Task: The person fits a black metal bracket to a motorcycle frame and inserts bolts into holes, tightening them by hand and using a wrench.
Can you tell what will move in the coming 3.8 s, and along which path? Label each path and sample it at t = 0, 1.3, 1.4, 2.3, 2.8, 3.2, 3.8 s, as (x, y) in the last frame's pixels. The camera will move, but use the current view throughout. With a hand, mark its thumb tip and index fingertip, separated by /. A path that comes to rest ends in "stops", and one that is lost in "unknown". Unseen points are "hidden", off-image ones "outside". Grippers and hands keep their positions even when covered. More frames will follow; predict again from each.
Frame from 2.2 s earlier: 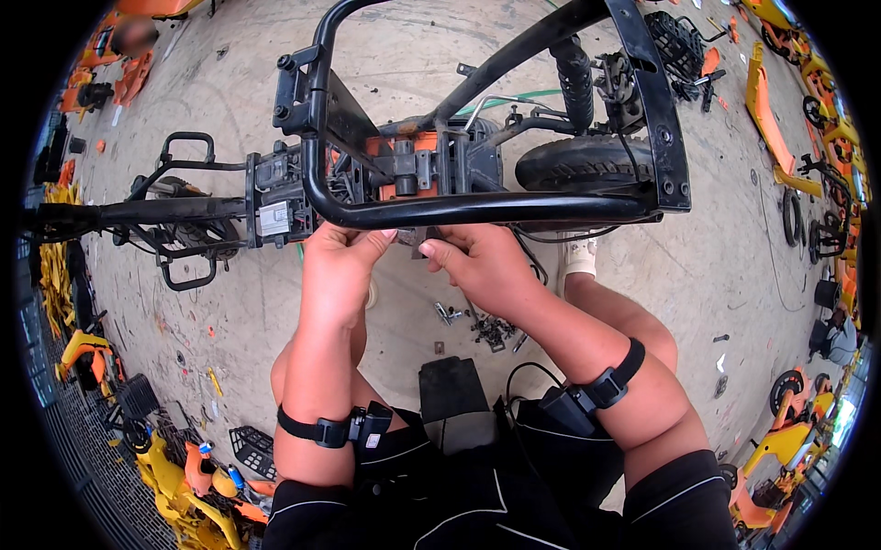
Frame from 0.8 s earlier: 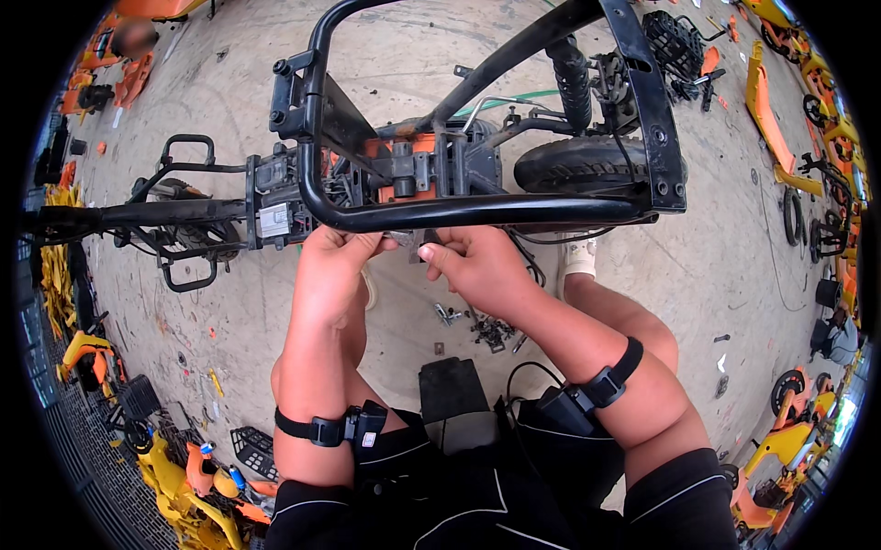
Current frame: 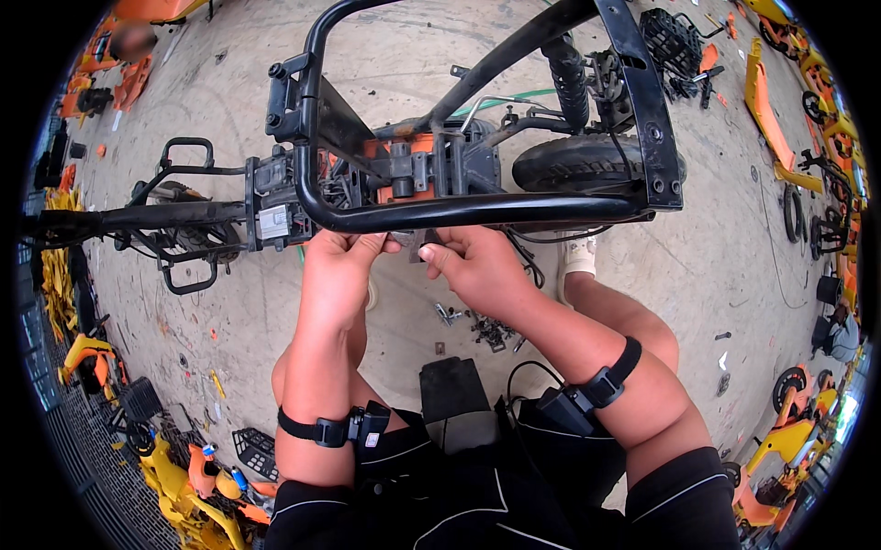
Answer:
left hand: (383, 226)/(391, 220) (376, 223)/(388, 217) (379, 223)/(390, 218) (384, 234)/(390, 227) (388, 238)/(392, 232) (385, 250)/(387, 238) (387, 247)/(381, 239)

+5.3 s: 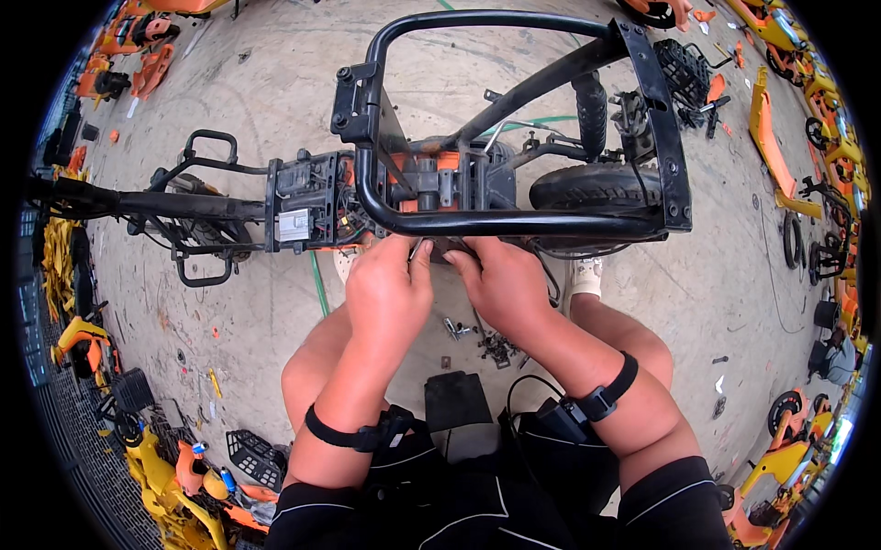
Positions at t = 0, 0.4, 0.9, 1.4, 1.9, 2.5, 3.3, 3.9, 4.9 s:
adjustable wrench: (447, 249) (451, 248) (439, 247) (420, 264) (389, 138) (399, 45) (398, 54) (385, 49) hidden
left hand: (423, 246)/(417, 239) (428, 245)/(426, 235) (423, 255)/(414, 252) (394, 277)/(379, 261) (374, 161)/(357, 133) (350, 107)/(350, 92) (342, 117)/(348, 106) (335, 122)/(341, 108) (375, 142)/(381, 131)
right hand: (454, 258)/(466, 239) (460, 257)/(469, 239) (455, 260)/(464, 245) (455, 281)/(446, 247) (442, 169)/(354, 85) (439, 63)/(374, 5) (415, 80)/(405, 10) (401, 77)/outside (409, 62)/(433, 20)

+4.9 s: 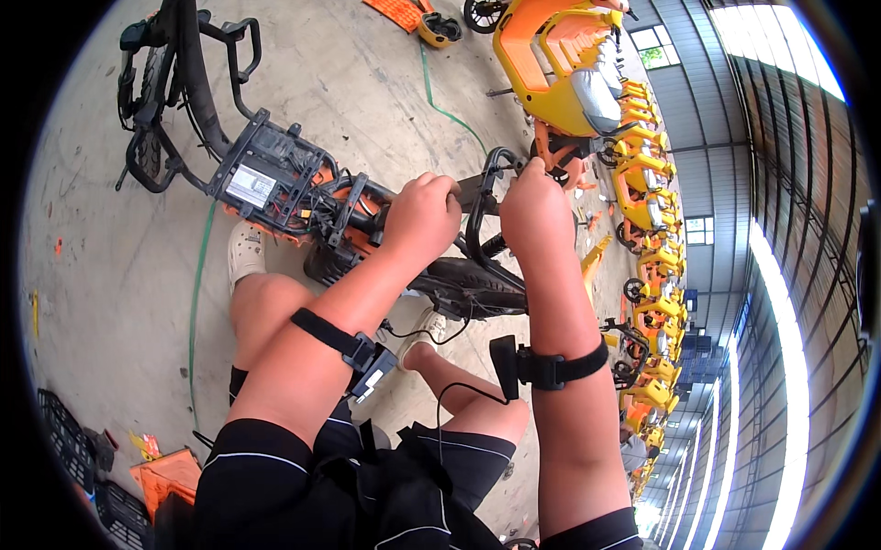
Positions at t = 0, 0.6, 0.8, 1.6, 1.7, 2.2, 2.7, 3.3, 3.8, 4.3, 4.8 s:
left hand: (451, 195)/(454, 191) (445, 199)/(446, 197) (447, 199)/(449, 196) (438, 199)/(440, 193) (438, 201)/(440, 195) (435, 202)/(437, 198) (437, 205)/(439, 198) (437, 208)/(439, 202) (436, 209)/(439, 202) (435, 207)/(437, 201) (445, 214)/(447, 209)
right hand: (523, 188)/(536, 174) (531, 185)/(540, 151) (528, 187)/(534, 151) (538, 174)/(521, 141) (537, 170)/(520, 140) (526, 166)/(514, 145) (519, 175)/(517, 144) (509, 171)/(519, 161) (510, 160)/(522, 162) (517, 164)/(527, 174) (521, 159)/(536, 166)

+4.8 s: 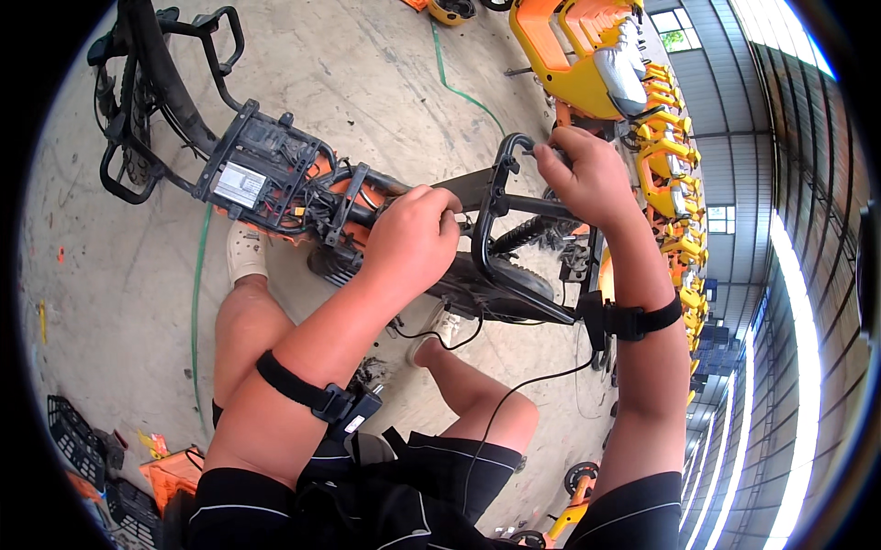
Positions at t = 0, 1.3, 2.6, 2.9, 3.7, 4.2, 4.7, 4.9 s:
left hand: (448, 217)/(450, 210) (449, 212)/(451, 205) (497, 229)/(480, 234) (502, 231)/(482, 237) (470, 211)/(457, 228) (465, 212)/(452, 229) (469, 212)/(455, 229) (470, 212)/(459, 223)
right hand: (539, 151)/(557, 159) (519, 146)/(537, 157) (526, 137)/(538, 162) (542, 142)/(537, 165) (541, 142)/(537, 166) (527, 145)/(533, 163) (516, 147)/(531, 156) (519, 146)/(530, 157)

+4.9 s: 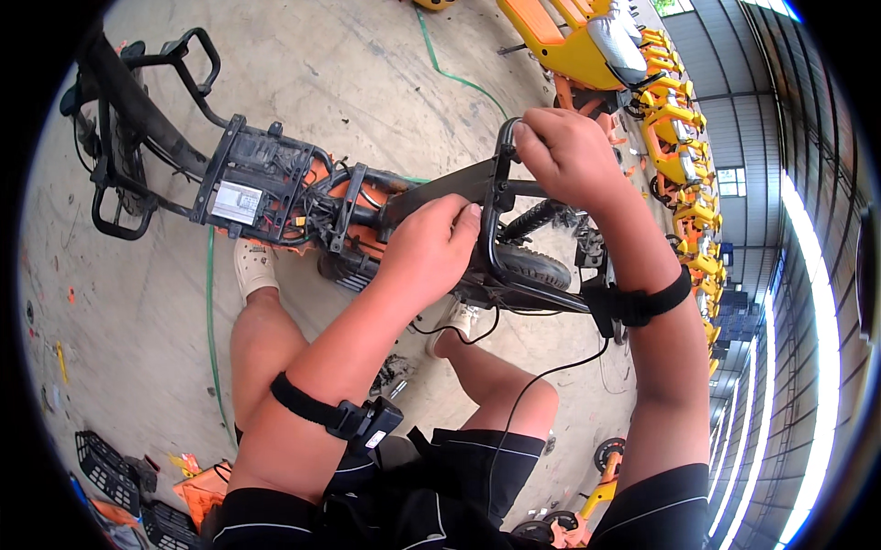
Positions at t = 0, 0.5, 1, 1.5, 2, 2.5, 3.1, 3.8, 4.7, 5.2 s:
adjustable wrench: hidden hidden hidden hidden hidden (549, 59) (630, 168) (598, 186) (576, 192) (678, 160)
left hand: (474, 208)/(464, 220) (475, 216)/(465, 220) (475, 220)/(467, 221) (457, 221)/(452, 217) (408, 167)/(409, 165) (408, 161)/(410, 157) (459, 171)/(459, 164) (477, 171)/(470, 138) (376, 161)/(370, 153) (411, 151)/(403, 143)
right hand: (519, 133)/(533, 143) (526, 127)/(541, 144) (528, 124)/(542, 142) (523, 139)/(540, 139) (523, 149)/(539, 147) (522, 151)/(543, 139) (653, 87)/(624, 108) (540, 91)/(514, 135) (541, 105)/(548, 100) (633, 143)/(651, 135)

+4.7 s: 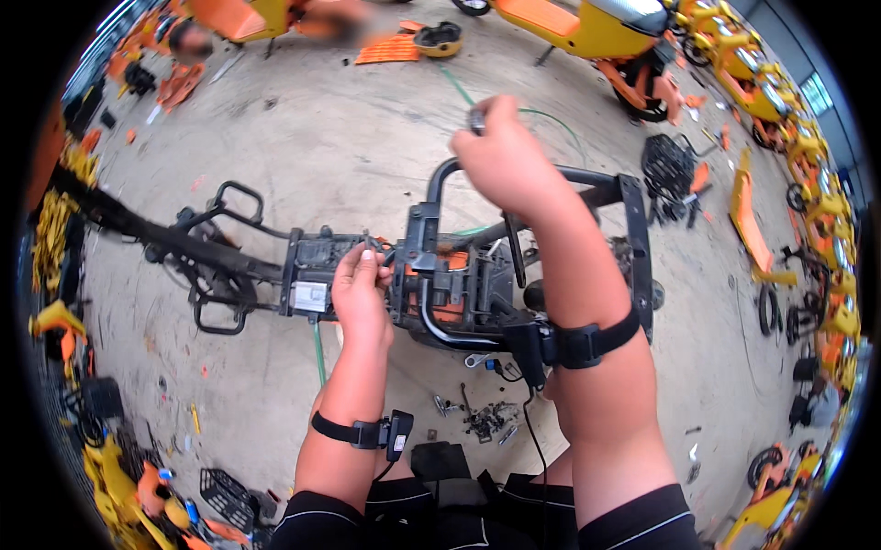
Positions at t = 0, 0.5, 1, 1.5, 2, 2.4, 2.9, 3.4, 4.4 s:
adjustable wrench: (508, 220) (602, 98) (591, 182) (565, 174) (555, 200) (555, 200) (555, 200) (555, 200) hidden
long dark metal bolt: hidden (399, 215) (406, 226) (398, 227) (388, 228) hidden hidden hidden (427, 202)
left hand: (364, 252)/(365, 244) (398, 229)/(397, 221) (403, 237)/(403, 228) (392, 239)/(393, 230) (381, 243)/(382, 226) (398, 230)/(406, 212) (418, 239)/(430, 218) stops
right hand: (456, 137)/(482, 119) (559, 114)/(593, 84) (577, 204)/(572, 155) (552, 189)/(560, 136) (380, 226)/(379, 203) (406, 185)/(418, 178) (406, 185)/(427, 178) (410, 206)/(425, 191) (435, 198)/(433, 187)

